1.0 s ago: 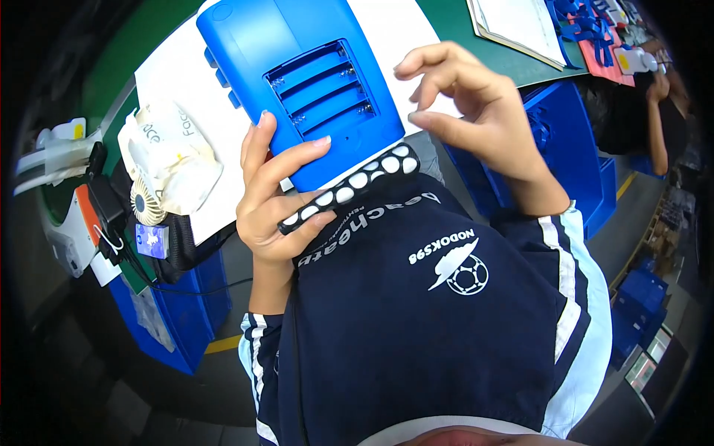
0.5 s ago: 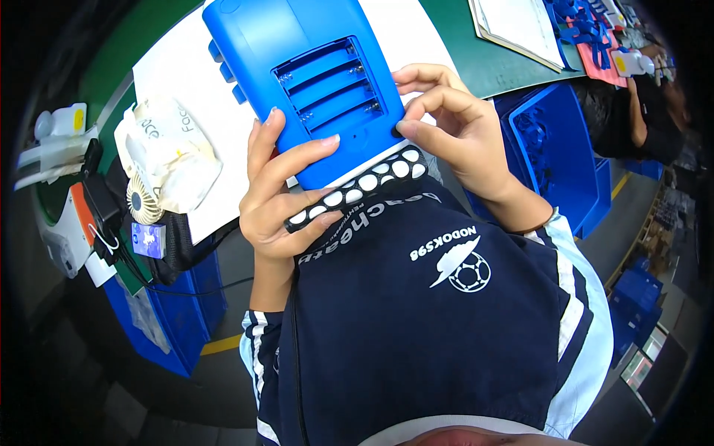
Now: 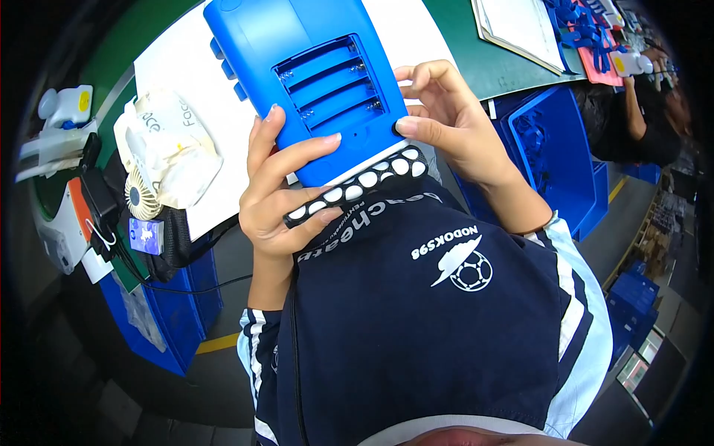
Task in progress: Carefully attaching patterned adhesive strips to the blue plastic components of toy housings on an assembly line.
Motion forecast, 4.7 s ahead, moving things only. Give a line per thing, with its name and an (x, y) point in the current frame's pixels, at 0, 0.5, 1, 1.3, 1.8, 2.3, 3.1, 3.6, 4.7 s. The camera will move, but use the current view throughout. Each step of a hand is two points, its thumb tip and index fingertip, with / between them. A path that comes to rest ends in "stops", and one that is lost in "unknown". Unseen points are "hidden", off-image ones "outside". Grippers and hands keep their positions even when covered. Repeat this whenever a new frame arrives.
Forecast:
blue plastic toy housing: (308, 76) (309, 70) (309, 71) (306, 71) (306, 71) (308, 72) (295, 57) (304, 72) (307, 72)
black strip with white dot pattern: (358, 185) (343, 184) (356, 187) (356, 188) (357, 187) (360, 189) (301, 194) (352, 167) (357, 175)
left hand: (349, 211)/(326, 198) (349, 203)/(324, 197) (347, 211)/(321, 204) (346, 209)/(320, 205) (348, 210)/(323, 207) (349, 212)/(322, 207) (337, 201)/(323, 193) (339, 189)/(311, 199) (350, 193)/(313, 193)
right hand: (401, 129)/(402, 82) (401, 173)/(404, 160) outside outside outside outside (343, 196)/(329, 175) outside (256, 2)/outside

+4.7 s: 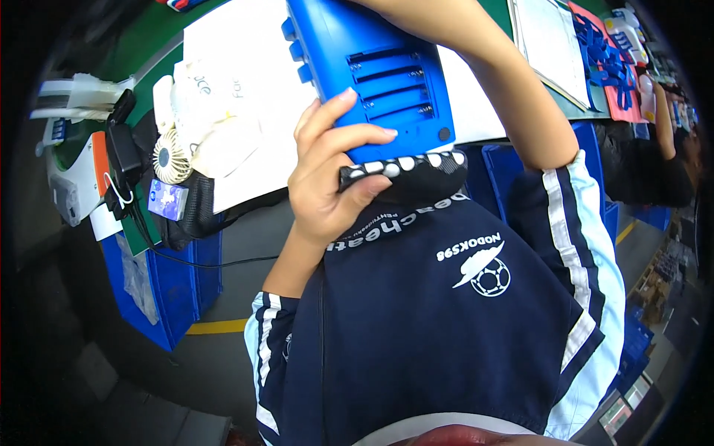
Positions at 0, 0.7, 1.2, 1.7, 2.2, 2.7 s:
blue plastic toy housing: (374, 69) (382, 63) (386, 60) (375, 61) (366, 63) (363, 58)
black strip with white dot pattern: (404, 168) (409, 172) (401, 173) (397, 176) (392, 178) (378, 183)
round black adhesive pad: (444, 134) hidden hidden hidden (436, 126) (425, 126)
round black adhesive pad: hidden hidden hidden hidden outside (297, 1)
round black adhesive pad: hidden hidden (391, 147) (393, 154) (367, 150) (353, 146)
left hand: (398, 182)/(358, 180) (406, 187)/(368, 177) (411, 190)/(371, 174) unknown
right hand: outside (440, 156)/(447, 142) (402, 148)/(406, 135) (402, 155)/(410, 143) (460, 91)/(423, 101) (424, 96)/(376, 99)

